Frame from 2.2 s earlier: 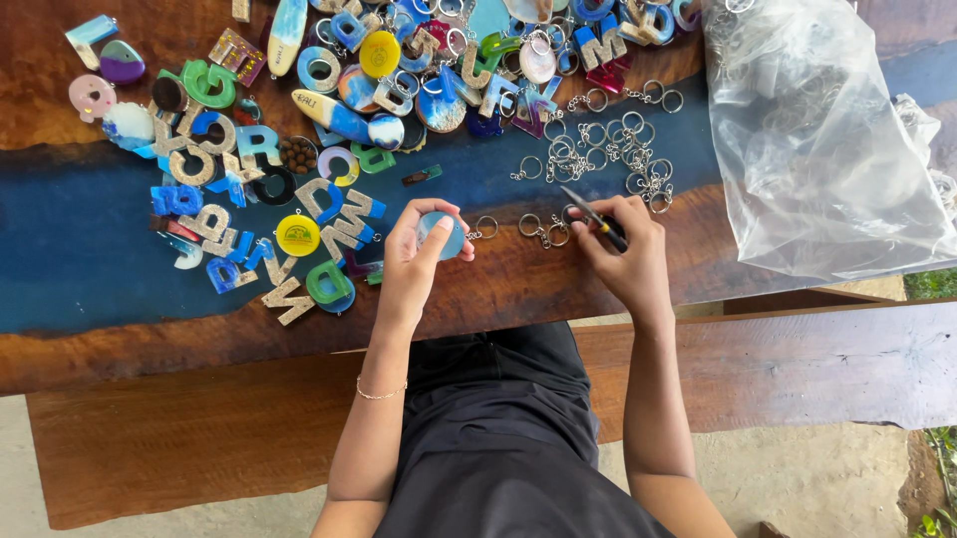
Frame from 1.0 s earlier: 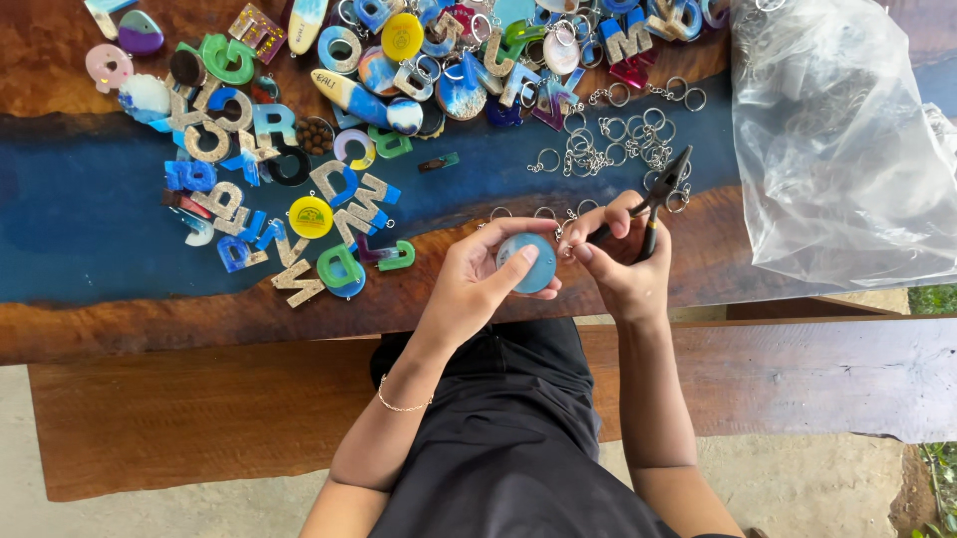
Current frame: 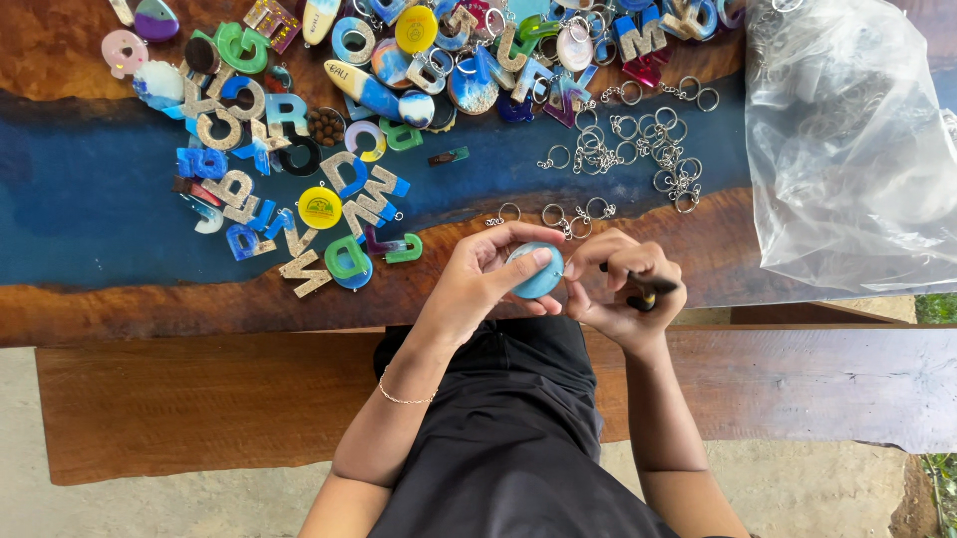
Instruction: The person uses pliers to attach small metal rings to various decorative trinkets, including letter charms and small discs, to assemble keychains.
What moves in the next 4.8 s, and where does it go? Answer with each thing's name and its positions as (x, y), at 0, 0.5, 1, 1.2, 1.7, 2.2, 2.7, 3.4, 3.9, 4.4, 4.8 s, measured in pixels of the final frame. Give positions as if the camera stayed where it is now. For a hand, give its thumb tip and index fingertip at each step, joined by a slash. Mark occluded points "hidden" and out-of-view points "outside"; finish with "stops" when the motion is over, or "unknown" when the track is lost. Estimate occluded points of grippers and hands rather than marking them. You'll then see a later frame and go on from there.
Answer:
light blue resin disc: (534, 271) (534, 278) (544, 266) (557, 268) (567, 269) (562, 281) (538, 301) (530, 291) (514, 229) (511, 217) (514, 221)
black-handled needle-nose pliers: (648, 285) (639, 273) (647, 286) (645, 291) (642, 297) (633, 298) (618, 270) (596, 253) (592, 218) (555, 233) (554, 237)
left hand: (549, 256)/(560, 236) (554, 278)/(543, 243) (563, 278)/(565, 261) (561, 276)/(564, 261) (564, 274)/(564, 269) (549, 276)/(561, 269) (544, 290)/(549, 273) (535, 282)/(541, 270) (506, 222)/(507, 220) (504, 211)/(501, 213) (506, 210)/(505, 216)
right hand: (555, 279)/(610, 289) (564, 274)/(603, 281) (563, 271)/(613, 284) (565, 269)/(613, 289) (570, 266)/(613, 290) (562, 278)/(600, 292) (547, 296)/(584, 284) (534, 286)/(565, 268) (574, 233)/(547, 201) (554, 243)/(555, 204) (551, 246)/(556, 214)

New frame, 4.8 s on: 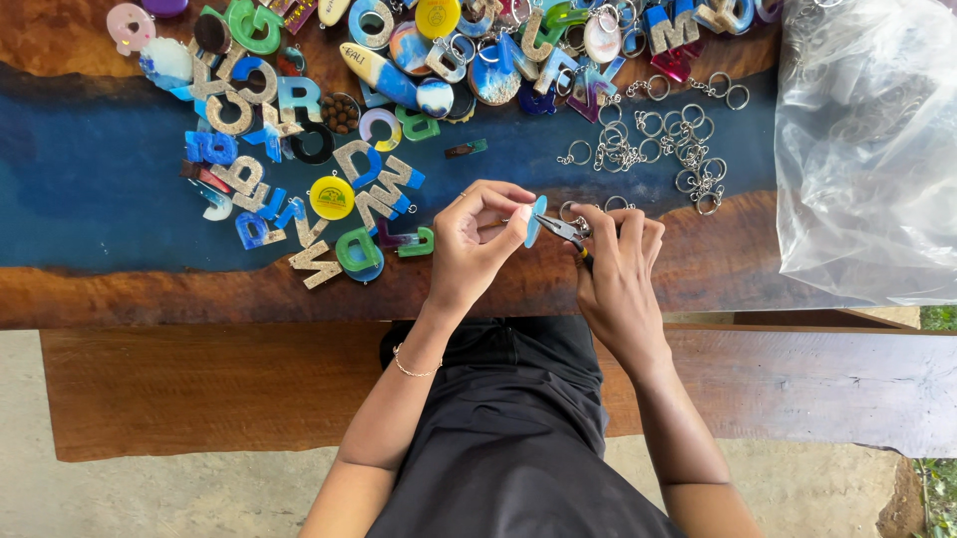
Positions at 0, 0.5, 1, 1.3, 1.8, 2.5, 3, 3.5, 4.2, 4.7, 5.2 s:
light blue resin disc: (535, 221) (538, 225) (534, 233) (535, 235) (526, 236) (532, 245) (543, 242) (541, 257) (486, 225) (468, 225) (506, 239)
black-handled needle-nose pliers: (574, 238) (578, 236) (576, 239) (577, 240) (575, 243) (579, 248) (581, 246) (581, 254) (659, 256) (546, 227) (633, 229)
metal key ring with chain: (526, 210) (526, 210) (526, 210) (526, 210) (526, 210) (526, 210) (526, 210) (526, 210) (526, 210) (526, 210) (568, 230)
left hand: (528, 210)/(526, 215) (525, 207)/(532, 207) (532, 215)/(536, 214) (531, 216)/(537, 215) (523, 238)/(528, 233) (528, 251)/(525, 246) (538, 237)/(532, 235) (538, 240)/(536, 238) (475, 221)/(474, 220) (461, 221)/(458, 224) (502, 234)/(501, 231)
right hand: (570, 247)/(577, 214) (553, 247)/(595, 239) (551, 245)/(593, 246) (553, 248)/(594, 249) (563, 252)/(598, 239) (573, 250)/(598, 231) (567, 249)/(597, 242) (563, 262)/(588, 266) (629, 242)/(630, 270) (529, 220)/(559, 234) (549, 232)/(608, 259)

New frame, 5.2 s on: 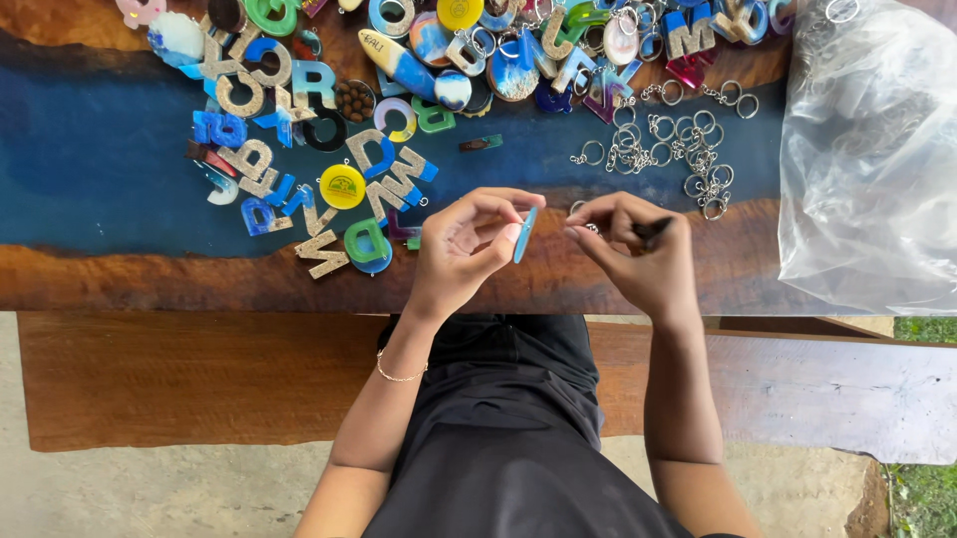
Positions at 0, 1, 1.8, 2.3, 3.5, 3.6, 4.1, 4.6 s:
light blue resin disc: (525, 235) (568, 260) (564, 253) (551, 240) (542, 253) (542, 255) (540, 261) (551, 262)
black-handled needle-nose pliers: (650, 230) (692, 228) (696, 204) (648, 212) (657, 222) (649, 221) (653, 230) (668, 245)
metal key ring with chain: (585, 229) hidden (612, 230) (580, 214) (583, 231) (589, 235) (577, 251) (589, 244)
left hand: (521, 230)/(520, 226) (576, 252)/(574, 245) (564, 245)/(565, 240) (553, 230)/(553, 226) (540, 226)/(548, 233) (540, 229)/(547, 234) (537, 235)/(542, 239) (553, 242)/(556, 243)
right hand: (566, 231)/(624, 259) (575, 242)/(657, 271) (610, 215)/(669, 236) (584, 215)/(637, 234) (585, 226)/(640, 254) (575, 236)/(635, 254) (573, 248)/(639, 262) (581, 247)/(650, 276)

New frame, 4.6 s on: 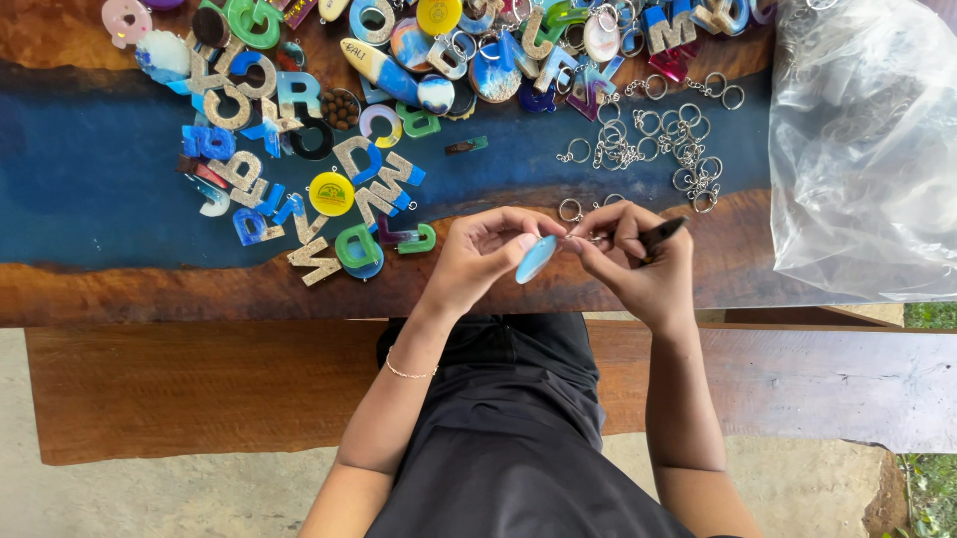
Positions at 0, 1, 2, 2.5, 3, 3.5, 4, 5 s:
light blue resin disc: (535, 259) (556, 247) (523, 219) (521, 207) (519, 211) (514, 198) (500, 189) (525, 234)
black-handled needle-nose pliers: (650, 238) (664, 242) (599, 248) (573, 296) (592, 262) (598, 232) (578, 233) (583, 227)
metal key ring with chain: (570, 239) (580, 247) (533, 214) (530, 198) (529, 205) (523, 192) (511, 184) (545, 235)
left hand: (537, 239)/(540, 239) (557, 252)/(556, 246) (516, 205)/(520, 208) (512, 197)/(517, 199) (511, 199)/(516, 200) (508, 187)/(513, 187) (493, 177)/(501, 177) (528, 213)/(536, 216)
right hand: (565, 243)/(634, 269) (564, 251)/(637, 278) (592, 274)/(566, 239) (563, 319)/(530, 266) (578, 300)/(542, 255) (585, 273)/(573, 211) (576, 242)/(553, 207) (592, 246)/(597, 195)

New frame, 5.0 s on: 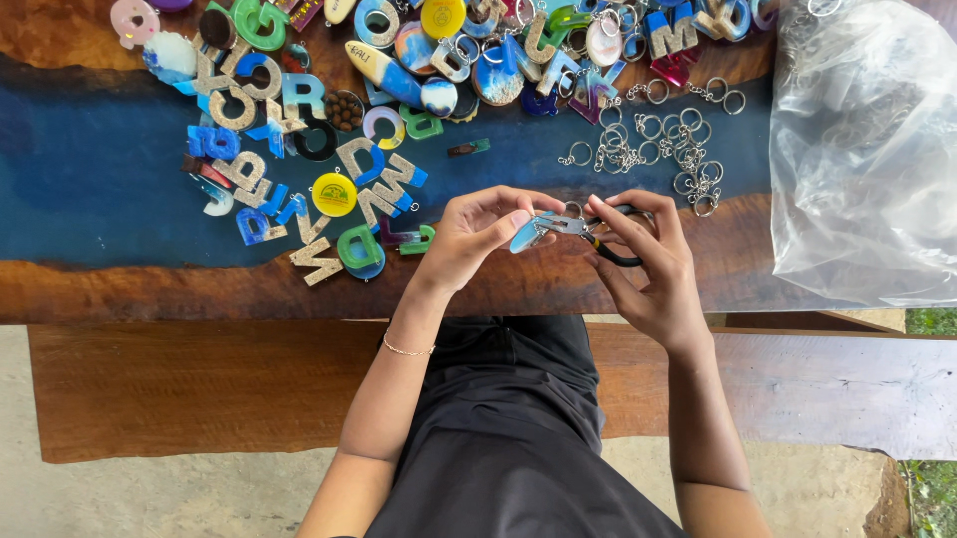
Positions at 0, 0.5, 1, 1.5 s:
light blue resin disc: (526, 235) (551, 229) (554, 234) (557, 235)
black-handled needle-nose pliers: (583, 229) (641, 245) (640, 232) (642, 230)
left hand: (529, 214)/(537, 217) (550, 224)/(555, 220) (578, 257)/(572, 208) (570, 240)/(573, 226)
right hand: (593, 248)/(598, 197) (563, 230)/(572, 221) (570, 226)/(579, 225) (575, 234)/(582, 234)

